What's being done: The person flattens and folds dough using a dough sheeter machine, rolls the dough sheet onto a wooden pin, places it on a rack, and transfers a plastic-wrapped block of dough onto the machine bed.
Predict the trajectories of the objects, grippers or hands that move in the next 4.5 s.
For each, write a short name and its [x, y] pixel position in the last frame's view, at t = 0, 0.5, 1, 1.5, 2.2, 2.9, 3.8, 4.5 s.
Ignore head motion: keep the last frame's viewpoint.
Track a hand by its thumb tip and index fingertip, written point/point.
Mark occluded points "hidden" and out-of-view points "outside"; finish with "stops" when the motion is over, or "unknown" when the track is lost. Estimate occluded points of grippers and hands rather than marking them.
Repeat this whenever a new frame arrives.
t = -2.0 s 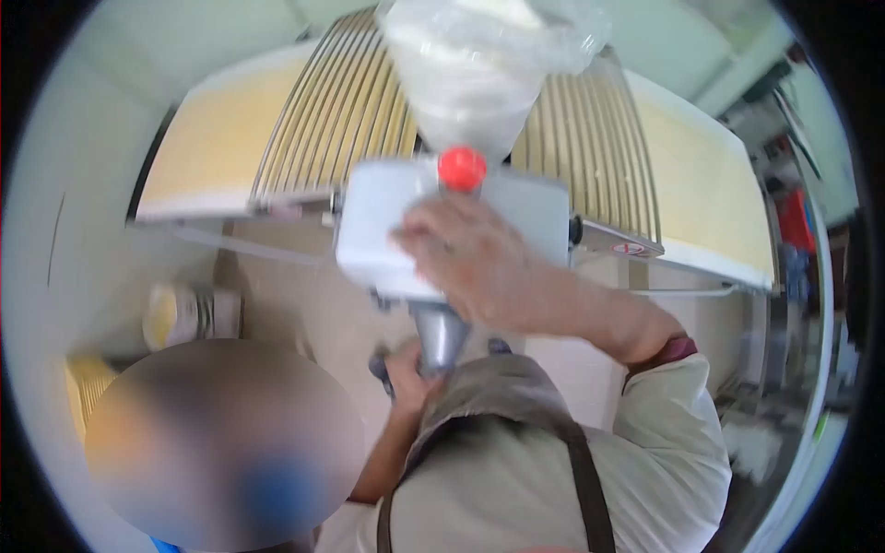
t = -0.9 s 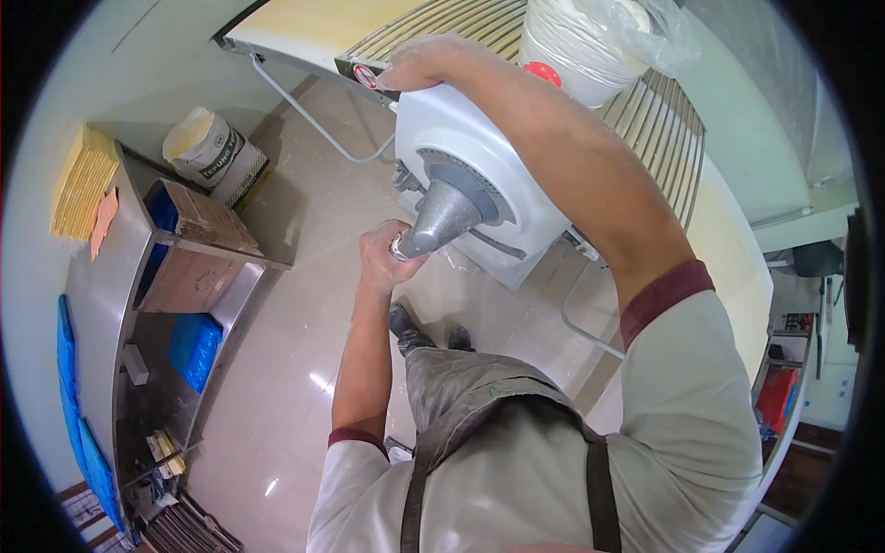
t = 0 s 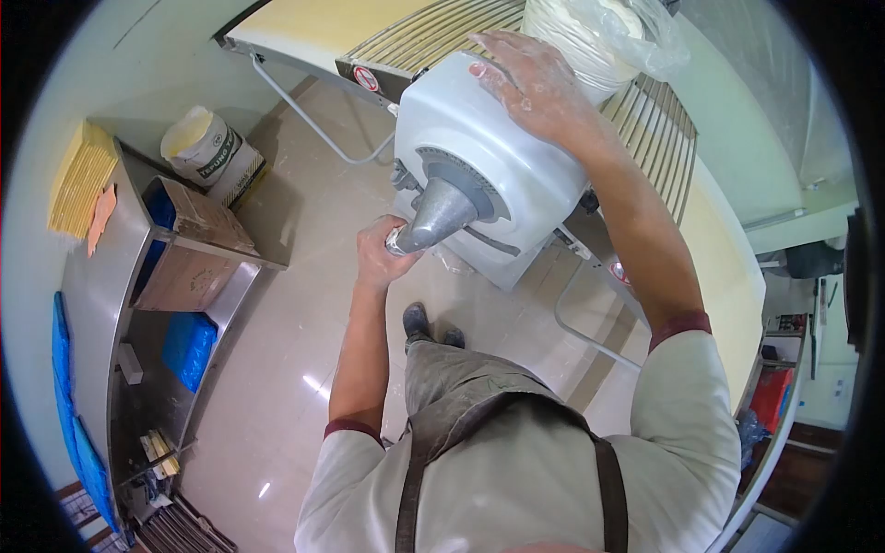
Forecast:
pale yellow dough sheet: [442, 33] [442, 33] [442, 33] [442, 33] [707, 268] [703, 281] [728, 280] [712, 276]
left hand: [422, 242]/[404, 227] [503, 59]/[445, 51] [460, 58]/[414, 50] [473, 90]/[437, 66] [687, 328]/[677, 318] [691, 303]/[683, 301] [696, 275]/[684, 270] [677, 285]/[666, 284]
right hand: [479, 70]/[482, 29] [612, 40]/[604, 35] [728, 76]/[728, 74] [697, 248]/[699, 238] [692, 313]/[695, 287] [707, 209]/[706, 194] [744, 229]/[732, 217] [729, 234]/[721, 217]

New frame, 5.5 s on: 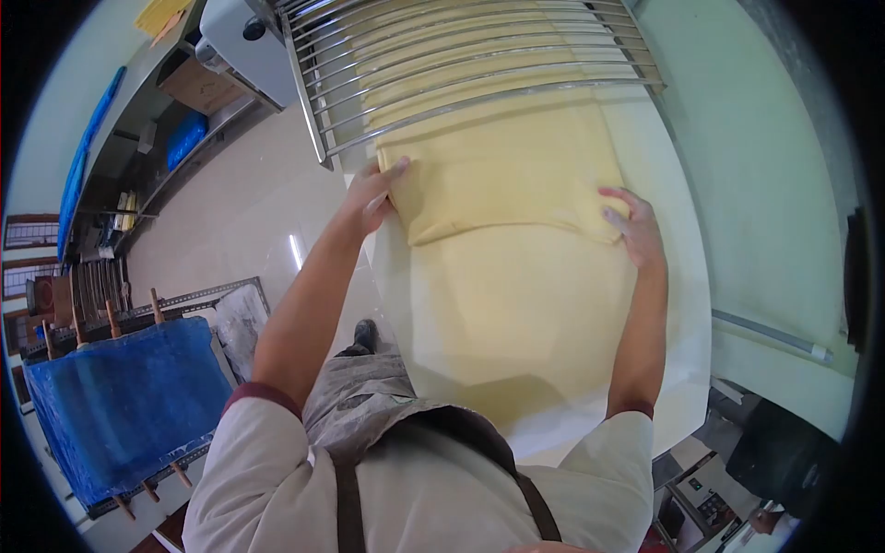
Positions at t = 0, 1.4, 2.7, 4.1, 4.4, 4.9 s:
pale yellow dough sheet: [495, 159] [417, 29] outside stops
left hand: [413, 163]/[417, 162] [305, 260]/[313, 253] [202, 61]/[217, 56] [218, 62]/[219, 54] stops
right hand: [605, 209]/[604, 192] [362, 146]/[365, 110] outside outside outside outside

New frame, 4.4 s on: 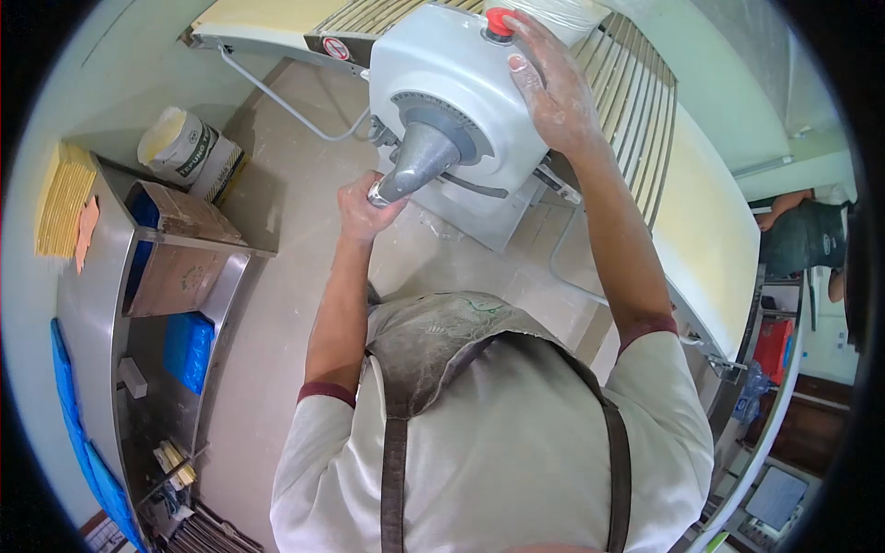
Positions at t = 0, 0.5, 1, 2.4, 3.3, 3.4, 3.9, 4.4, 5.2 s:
pale yellow dough sheet: [618, 97] [618, 97] [618, 97] [618, 97] outside outside outside stops
left hand: [408, 190]/[387, 182] [407, 189]/[385, 182] [406, 191]/[387, 180] outside outside outside outside outside outside
right hand: [514, 57]/[519, 18] [519, 54]/[516, 12] [583, 77]/[571, 62] unknown

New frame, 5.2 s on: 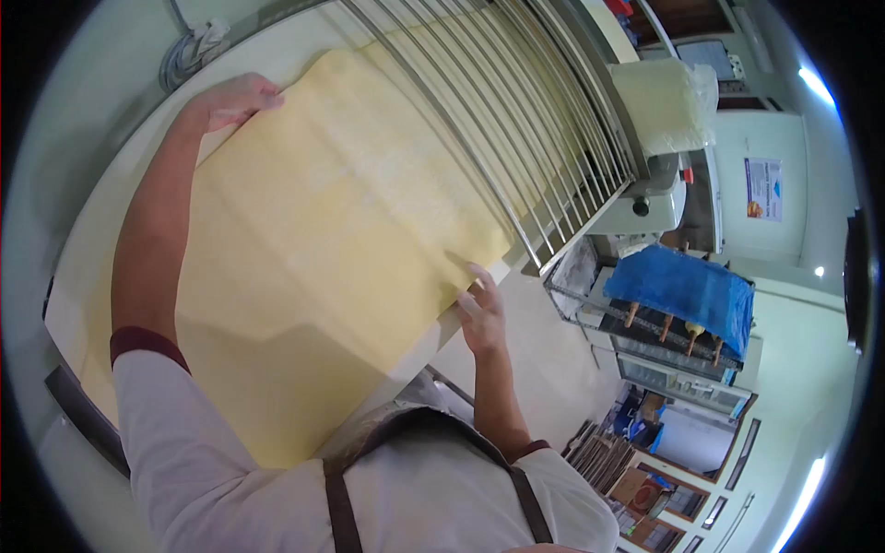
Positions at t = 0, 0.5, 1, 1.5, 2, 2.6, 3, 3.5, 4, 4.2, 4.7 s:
pale yellow dough sheet: [353, 221] [359, 209] [368, 206] [366, 200] [385, 188] [394, 177] [434, 154] [483, 116] [560, 122] [587, 140] [587, 140]
left hand: [287, 92]/[290, 101] [294, 50]/[305, 66] [278, 43]/[301, 51] [270, 80]/[282, 81] [278, 135]/[279, 131] [287, 168]/[289, 159] [299, 83]/[298, 78] [390, 72]/[375, 45] [528, 191]/[536, 170] [489, 219]/[478, 202] [629, 268]/[623, 262]
right hand: [458, 287]/[462, 261] [502, 275]/[506, 246] [507, 273]/[514, 249] [469, 302]/[474, 283] [419, 309]/[424, 290] [419, 303]/[427, 286] [454, 289]/[458, 276] [489, 274]/[493, 257] [681, 195]/[680, 185] [687, 194]/[687, 186] [685, 213]/[688, 204]

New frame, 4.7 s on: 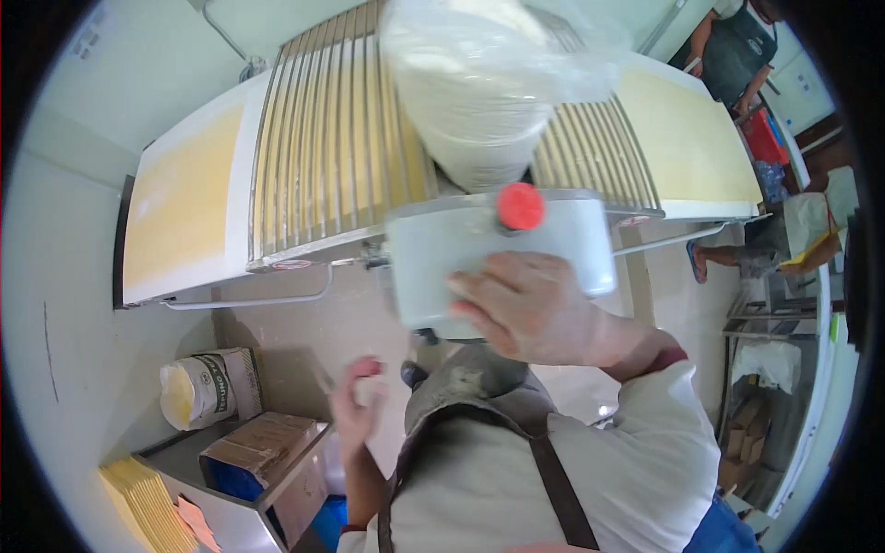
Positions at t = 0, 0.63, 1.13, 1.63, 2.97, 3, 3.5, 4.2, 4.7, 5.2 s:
pale yellow dough sheet: [359, 145] [359, 145] [359, 145] [359, 145] [359, 145] [359, 145] [359, 145] [602, 148] [596, 156] [596, 166]
gray metal sheeter adjustment lever: hidden [478, 365] [488, 361] [489, 359] [500, 373] stops
left hand: [380, 378]/[374, 361] [495, 368]/[472, 359] [492, 369]/[475, 374] [492, 367]/[474, 375] [383, 223]/[356, 229] [382, 232]/[354, 235] [458, 263]/[406, 267] [697, 203]/[688, 191] [682, 174]/[675, 173] [662, 178]/[656, 179]
right hand: [471, 302]/[471, 272] [427, 330]/[415, 300] [378, 305]/[368, 280] [405, 363]/[346, 319] [679, 66]/[676, 64] [659, 69]/[657, 65] [651, 95]/[644, 89] [680, 166]/[669, 150] [627, 66]/[618, 63] [644, 70]/[633, 69]

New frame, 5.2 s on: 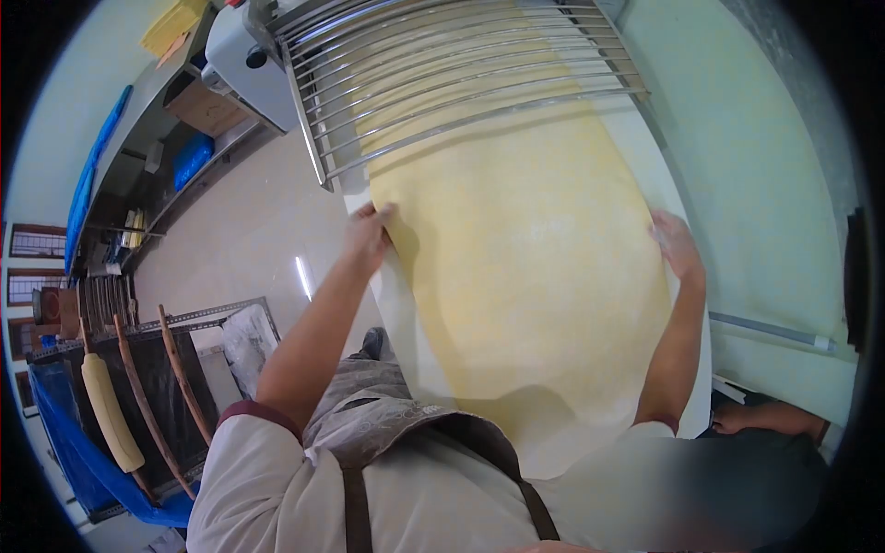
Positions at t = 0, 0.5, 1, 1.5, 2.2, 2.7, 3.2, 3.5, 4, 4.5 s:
pale yellow dough sheet: [512, 249] [516, 251] [514, 242] [522, 246] [520, 240] [524, 239] [524, 239] [515, 220] [516, 219] [492, 172]
left hand: [395, 203]/[400, 203] [397, 213]/[403, 212] [395, 209]/[401, 210] [395, 220]/[399, 218] [385, 206]/[391, 204] [398, 221]/[401, 218] [418, 253]/[417, 250] [391, 226]/[402, 227] [417, 232]/[422, 232] [440, 253]/[442, 247]
right hand: [648, 226]/[644, 216] [656, 230]/[652, 217] [667, 230]/[660, 217] [686, 241]/[679, 219] [676, 232]/[667, 218] [691, 239]/[681, 217] [681, 260]/[671, 236] [661, 237]/[651, 226] [666, 268]/[659, 249] [594, 238]/[592, 221]

